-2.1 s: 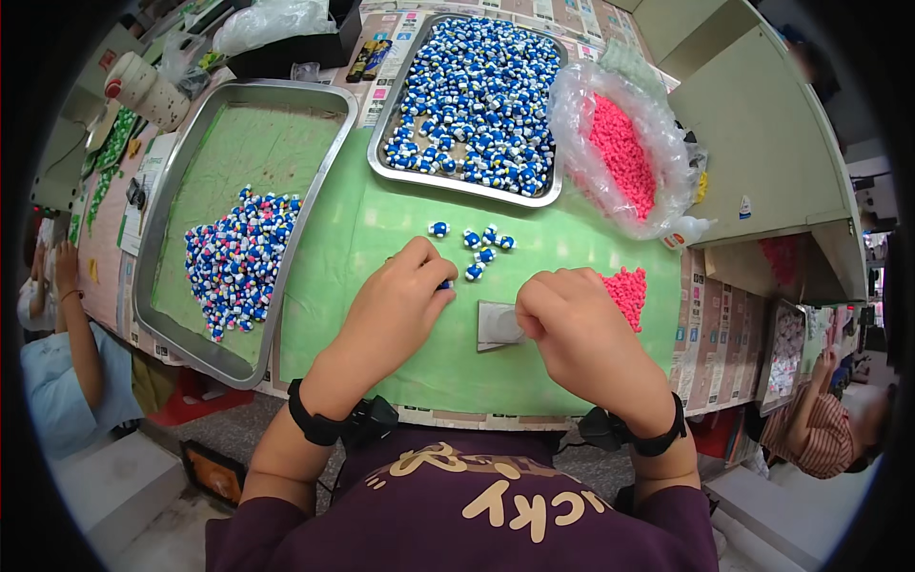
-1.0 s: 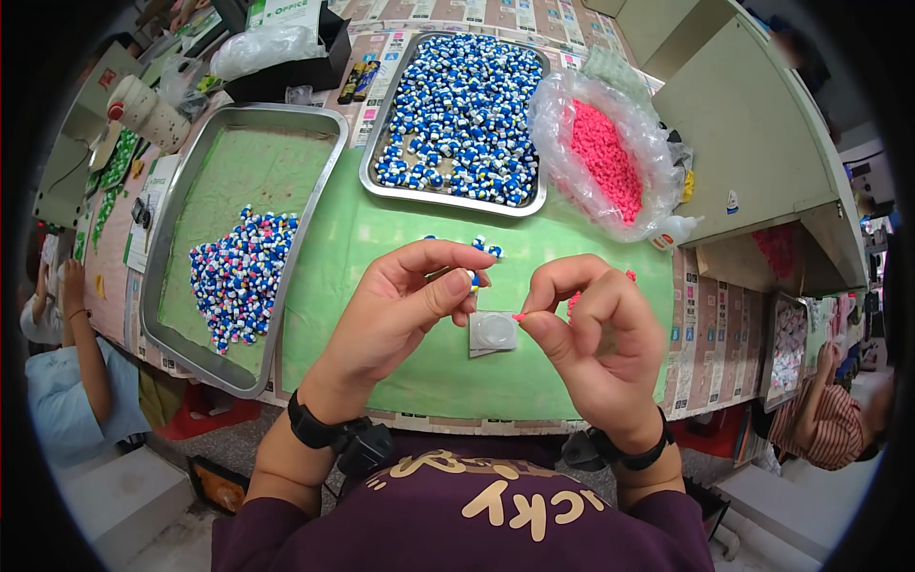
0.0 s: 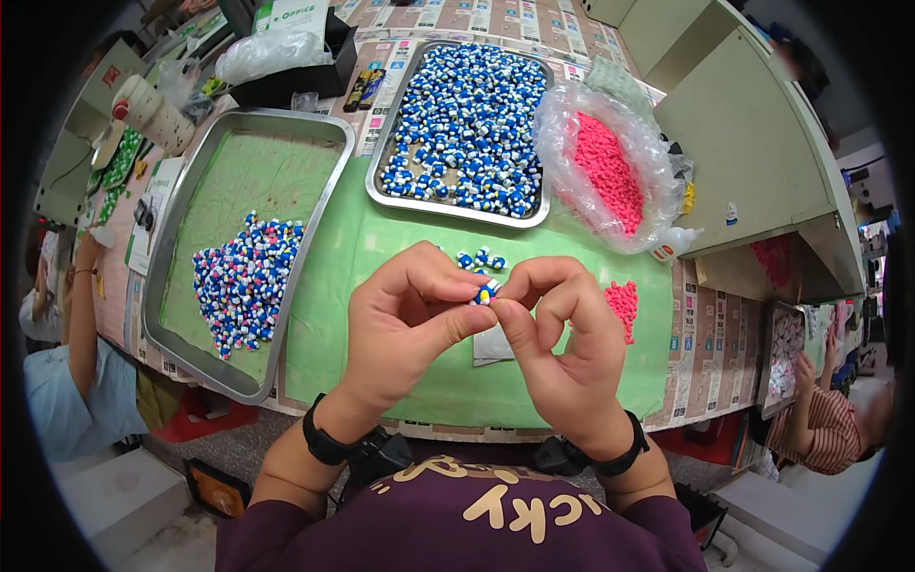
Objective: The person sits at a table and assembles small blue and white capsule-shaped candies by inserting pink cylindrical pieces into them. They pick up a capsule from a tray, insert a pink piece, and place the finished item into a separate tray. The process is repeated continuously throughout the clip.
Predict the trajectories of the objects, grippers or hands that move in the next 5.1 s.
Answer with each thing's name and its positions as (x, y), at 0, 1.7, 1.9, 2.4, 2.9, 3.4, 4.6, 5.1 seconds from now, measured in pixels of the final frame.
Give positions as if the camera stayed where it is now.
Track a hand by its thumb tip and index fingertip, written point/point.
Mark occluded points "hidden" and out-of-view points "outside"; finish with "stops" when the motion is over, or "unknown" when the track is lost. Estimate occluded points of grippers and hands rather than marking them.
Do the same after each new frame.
blue and white capsule: hidden (468, 291) hidden hidden hidden (465, 289) (222, 276) hidden
small pink piece: hidden (552, 305) (535, 319) (525, 321) hidden hidden hidden hidden
left hand: (485, 320)/(466, 298) (486, 307)/(482, 294) (512, 326)/(519, 319) (510, 331)/(519, 319) (467, 324)/(487, 298) (458, 305)/(470, 271) (231, 280)/(226, 271) (362, 254)/(364, 244)
right hand: (495, 310)/(536, 330) (555, 322)/(569, 310) (543, 334)/(562, 322) (536, 328)/(568, 316) (540, 327)/(547, 321) (534, 322)/(544, 317) (603, 280)/(609, 274) (584, 288)/(584, 284)

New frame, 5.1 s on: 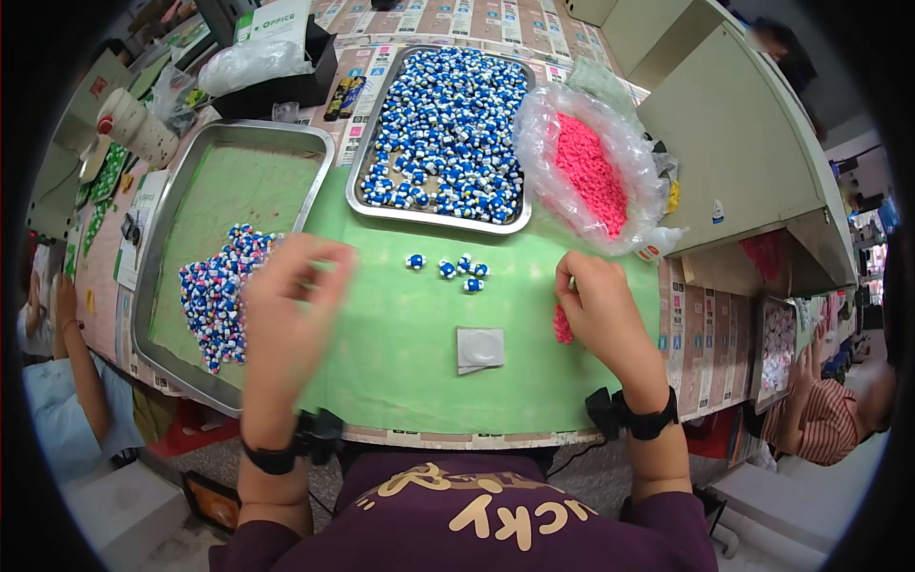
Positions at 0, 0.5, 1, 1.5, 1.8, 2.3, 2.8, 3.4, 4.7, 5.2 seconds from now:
blue and white capsule: (415, 262) (415, 262) (415, 262) (415, 268) (402, 271) (450, 293) (472, 299) (479, 312) hidden hidden
small pink piece: hidden hidden (507, 335) (501, 337) (498, 338) (503, 334) (486, 308) hidden hidden hidden
left hand: (341, 267)/(343, 257) (499, 319)/(506, 323) (496, 334)/(493, 322) (419, 279)/(417, 264) (415, 276)/(424, 260) (433, 295)/(444, 271) (469, 325)/(458, 281) (474, 336)/(463, 316) (514, 326)/(519, 325) (479, 348)/(495, 333)
right hand: (567, 291)/(566, 287) (519, 327)/(547, 341) (517, 331)/(556, 316) (513, 337)/(509, 330) (514, 335)/(525, 320) (520, 333)/(566, 332) (497, 318)/(541, 330) (494, 323)/(540, 331) (532, 324)/(552, 337) (521, 340)/(546, 336)

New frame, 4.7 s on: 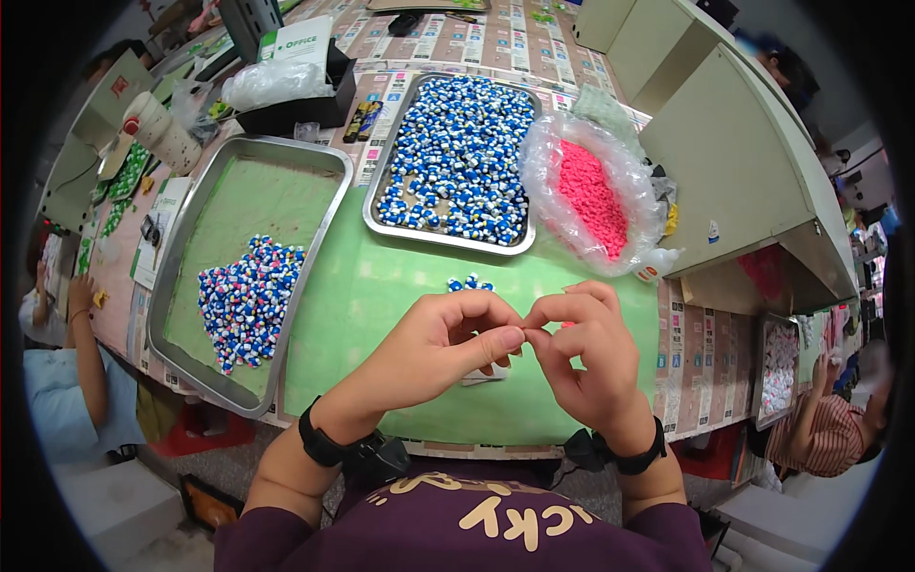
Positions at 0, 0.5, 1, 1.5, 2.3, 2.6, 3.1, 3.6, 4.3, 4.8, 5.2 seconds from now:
blue and white capsule: (455, 285) (455, 285) (455, 285) (467, 289) (496, 300) (493, 307) (234, 279) (248, 253) (271, 217) stops
small pink piece: hidden (511, 352) (508, 339) (507, 330) (507, 310) hidden hidden hidden hidden hidden hidden
left hand: (516, 337)/(521, 337) (484, 359)/(499, 345) (460, 304)/(459, 281) (445, 301)/(447, 286) (483, 316)/(482, 287) (493, 332)/(486, 308) (244, 278)/(235, 277) (425, 301)/(429, 279) (467, 314)/(467, 298) (467, 329)/(468, 326) (468, 322)/(470, 318)
right hand: (533, 336)/(550, 346) (522, 352)/(546, 347) (519, 340)/(533, 331) (512, 350)/(508, 335) (520, 316)/(572, 313) (510, 319)/(560, 322) (587, 308)/(594, 299) (568, 301)/(569, 298) (538, 329)/(550, 323) (498, 368)/(505, 358) (478, 351)/(486, 333)

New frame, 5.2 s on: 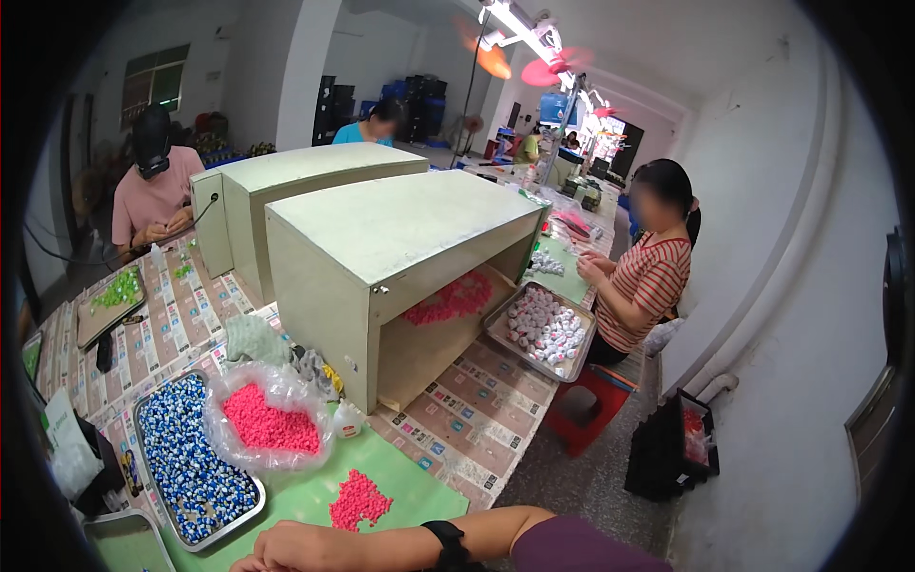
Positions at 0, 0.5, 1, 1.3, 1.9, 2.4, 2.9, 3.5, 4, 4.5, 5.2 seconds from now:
blue and white capsule: hidden (231, 571) (236, 570) (239, 564) (251, 564) hidden hidden hidden hidden hidden hidden
left hand: (269, 568)/(270, 564) outside/(228, 563) outside/(231, 559) outside/(234, 555) outside/(251, 566) unknown
right hand: outside/(274, 569) (315, 556)/(305, 556) (310, 559)/(300, 559) (267, 560)/(274, 548) (266, 560)/(270, 543) (334, 486)/(329, 482) (326, 488)/(326, 489) (296, 529)/(293, 524) (284, 558)/(284, 555) (275, 556)/(282, 546) (276, 555)/(285, 541)

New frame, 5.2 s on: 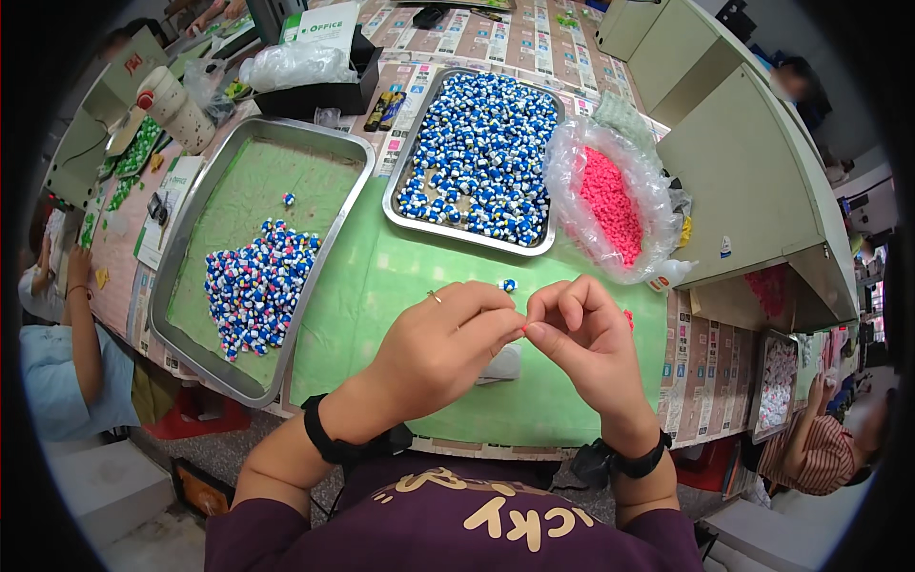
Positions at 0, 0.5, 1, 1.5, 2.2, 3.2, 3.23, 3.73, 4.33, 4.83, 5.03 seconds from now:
blue and white capsule: hidden (448, 293) (507, 297) (510, 315) hidden hidden hidden hidden hidden hidden hidden
blue and white capsule: (508, 285) (508, 285) (508, 285) (508, 285) (508, 285) hidden hidden hidden (468, 289) (515, 290) (518, 292)
small pink piece: (522, 330) (523, 321) (524, 309) hidden hidden hidden hidden hidden hidden hidden hidden
small pink piece: hidden hidden hidden hidden hidden hidden hidden (531, 335) (531, 316) (530, 299) hidden
left hand: (498, 331)/(511, 312) (450, 306)/(457, 265) (494, 310)/(499, 281) (497, 329)/(504, 301) (276, 256)/(268, 237) (522, 322)/(534, 319) (524, 323)/(535, 322) (509, 332)/(522, 322) (458, 305)/(469, 273) (503, 306)/(502, 276) (508, 315)/(507, 287)
right hand: (532, 325)/(564, 324) (532, 354)/(530, 344) (533, 313)/(573, 313) (528, 321)/(568, 307) (581, 315)/(584, 315) (544, 337)/(569, 342) (543, 338)/(568, 342) (546, 346)/(562, 346) (540, 350)/(542, 350) (537, 302)/(574, 322) (526, 302)/(562, 323)

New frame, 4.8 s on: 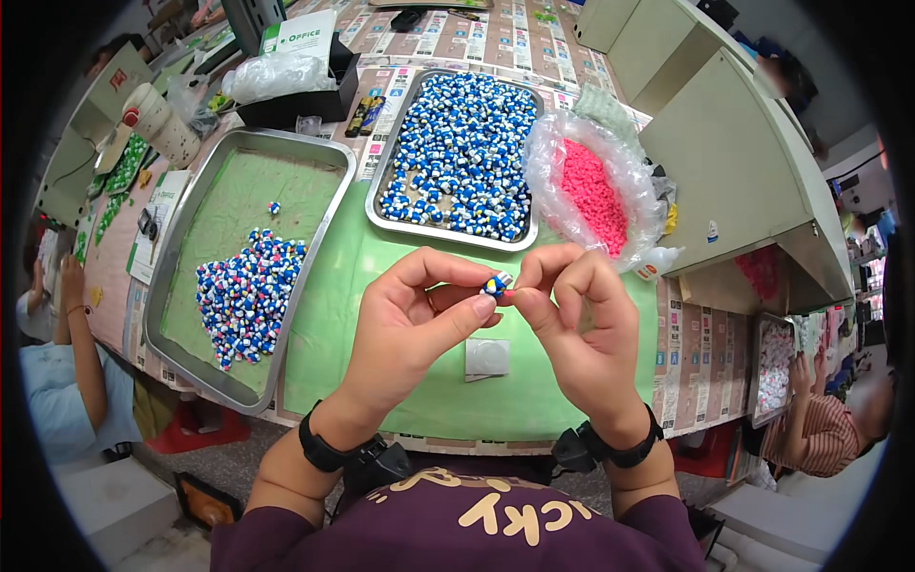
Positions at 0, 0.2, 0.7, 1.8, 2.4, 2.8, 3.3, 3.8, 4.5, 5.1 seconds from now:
left hand: (483, 303)/(481, 272) (489, 311)/(486, 283) (298, 284)/(282, 279) (493, 219)/(485, 171) (513, 240)/(501, 198) (447, 134)/(423, 114) (477, 140)/(443, 112) (461, 155)/(436, 129) (453, 173)/(426, 153) (466, 154)/(458, 158)
right hand: (516, 296)/(555, 314) (505, 297)/(543, 315) (624, 281)/(652, 286) (776, 215)/(783, 223) (671, 211)/(688, 217) (493, 188)/(493, 173) (520, 166)/(529, 149) (501, 167)/(517, 154) (488, 178)/(505, 171) (488, 168)/(477, 162)

